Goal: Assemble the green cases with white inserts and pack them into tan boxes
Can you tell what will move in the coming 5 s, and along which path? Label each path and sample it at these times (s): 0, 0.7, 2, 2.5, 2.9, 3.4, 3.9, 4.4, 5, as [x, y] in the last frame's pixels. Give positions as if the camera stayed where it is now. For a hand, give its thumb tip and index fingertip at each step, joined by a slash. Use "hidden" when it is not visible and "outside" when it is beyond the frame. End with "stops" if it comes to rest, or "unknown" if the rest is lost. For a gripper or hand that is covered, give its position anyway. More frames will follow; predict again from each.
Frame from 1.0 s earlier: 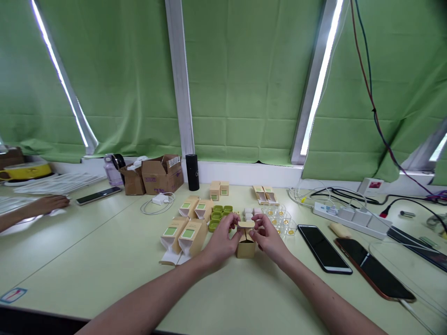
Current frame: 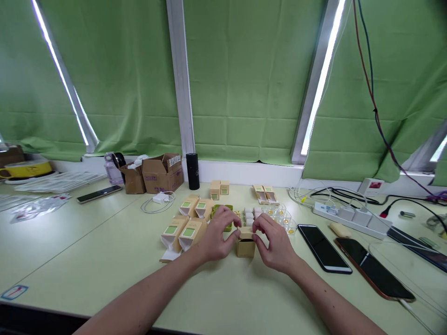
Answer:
small tan box with green label: [245, 243] [245, 243] [246, 242] [246, 242] [247, 239] [248, 238] [250, 236] [233, 187] [227, 193]
left hand: [237, 232]/[240, 231] [237, 242]/[241, 240] [235, 230]/[240, 231] [231, 229]/[240, 225] [232, 231]/[237, 235] [238, 229]/[238, 229] [248, 243]/[254, 225] [232, 190]/[236, 177] [232, 194]/[230, 187]
right hand: [257, 237]/[256, 236] [256, 241]/[255, 238] [261, 245]/[254, 235] [257, 243]/[253, 231] [262, 237]/[255, 226] [269, 233]/[262, 223] [265, 229]/[262, 224] [258, 233]/[257, 241] [254, 244]/[253, 243]

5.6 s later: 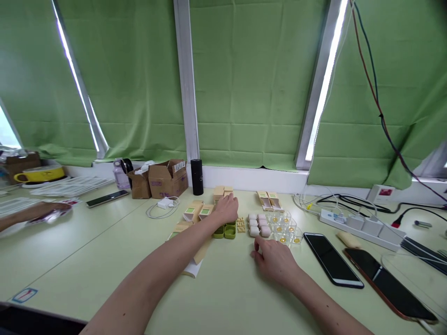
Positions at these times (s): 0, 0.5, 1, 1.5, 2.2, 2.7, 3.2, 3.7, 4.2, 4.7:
green square case: [230, 233] [230, 233] [230, 233] [230, 233] [230, 233] [237, 233] [249, 234] [250, 231] [250, 229] [248, 234]
left hand: [233, 212]/[237, 204] [239, 209]/[237, 202] [240, 208]/[237, 201] [240, 209]/[242, 202] [218, 237]/[223, 243] [223, 239]/[231, 245] [238, 240]/[241, 248] [240, 239]/[248, 227] [243, 235]/[244, 222] [244, 226]/[244, 237]
right hand: [259, 253]/[258, 253] [259, 253]/[258, 253] [258, 253]/[258, 252] [258, 253]/[258, 252] [257, 254]/[256, 249] [257, 248]/[253, 238] [255, 243]/[253, 228] [256, 240]/[259, 223] [256, 242]/[260, 220] [255, 242]/[252, 224]

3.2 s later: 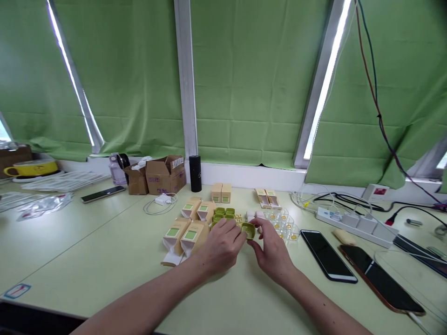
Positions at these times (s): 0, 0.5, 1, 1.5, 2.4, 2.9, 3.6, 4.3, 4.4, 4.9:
green square case: [248, 231] [249, 228] [248, 226] [246, 230] [248, 233] [233, 210] [235, 213] [235, 215] [236, 216] [240, 222]
small tan loop strap: hidden hidden hidden hidden hidden hidden hidden [248, 235] [249, 234] [257, 226]
left hand: [237, 237]/[240, 244] [239, 235]/[248, 224] [242, 231]/[243, 218] [243, 222]/[243, 234] [240, 239]/[254, 225] [235, 215]/[236, 207] [236, 217]/[239, 213] [235, 223]/[234, 206] [236, 224]/[235, 206] [243, 231]/[239, 213]
right hand: [254, 239]/[251, 224] [255, 236]/[258, 219] [255, 238]/[259, 216] [254, 239]/[251, 221] [249, 236]/[248, 226] [253, 238]/[244, 234] [242, 243]/[237, 234] [257, 236]/[248, 237] [257, 235]/[247, 234] [261, 222]/[257, 224]

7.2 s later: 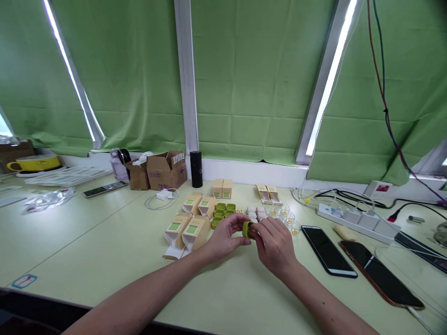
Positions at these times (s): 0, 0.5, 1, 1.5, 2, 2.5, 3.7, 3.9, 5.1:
left hand: [255, 246]/[250, 223] [254, 247]/[251, 225] [250, 236]/[246, 217] [245, 225]/[244, 221] [245, 228]/[244, 230] [245, 228]/[242, 231] [245, 226]/[241, 230] [244, 226]/[241, 229] [245, 234]/[247, 216]
right hand: [256, 229]/[251, 232] [254, 230]/[251, 234] [255, 234]/[249, 215] [256, 232]/[252, 216] [255, 234]/[251, 220] [254, 234]/[250, 220] [254, 234]/[251, 220] [254, 234]/[251, 219] [255, 234]/[248, 217]

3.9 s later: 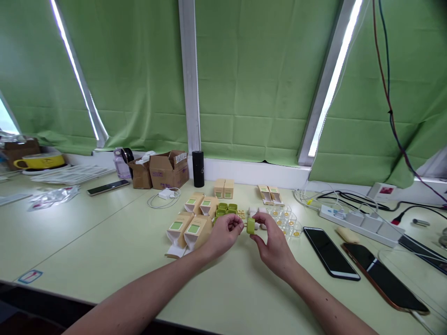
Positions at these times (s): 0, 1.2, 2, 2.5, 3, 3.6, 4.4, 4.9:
left hand: [246, 225]/[242, 229] [247, 234]/[249, 215] [245, 229]/[251, 215] [245, 230]/[251, 215] [245, 230]/[250, 215] [245, 230]/[250, 215] [246, 225]/[246, 209] [245, 215]/[241, 226]

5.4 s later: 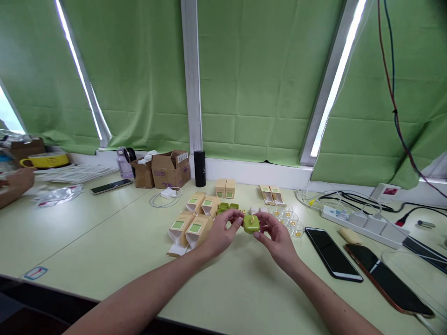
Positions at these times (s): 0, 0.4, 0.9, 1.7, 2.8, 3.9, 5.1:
green square case: [251, 223] [250, 227] [242, 213] [240, 210] [243, 214] [246, 218] [249, 223]
small tan loop strap: [251, 218] [245, 221] [244, 221] [242, 221] [241, 222] hidden [240, 223]
white rounded insert: hidden hidden [266, 225] [266, 222] [264, 215] [261, 220] [257, 224]
left hand: [244, 218]/[245, 221] [248, 238]/[256, 217] [246, 221]/[242, 206] [242, 216]/[238, 203] [243, 216]/[242, 206] [248, 218]/[249, 214] [256, 230]/[245, 220]
right hand: [255, 230]/[255, 217] [254, 230]/[251, 220] [266, 219]/[265, 213] [273, 228]/[267, 223] [270, 216]/[264, 213] [259, 220]/[260, 214] [256, 223]/[255, 221]

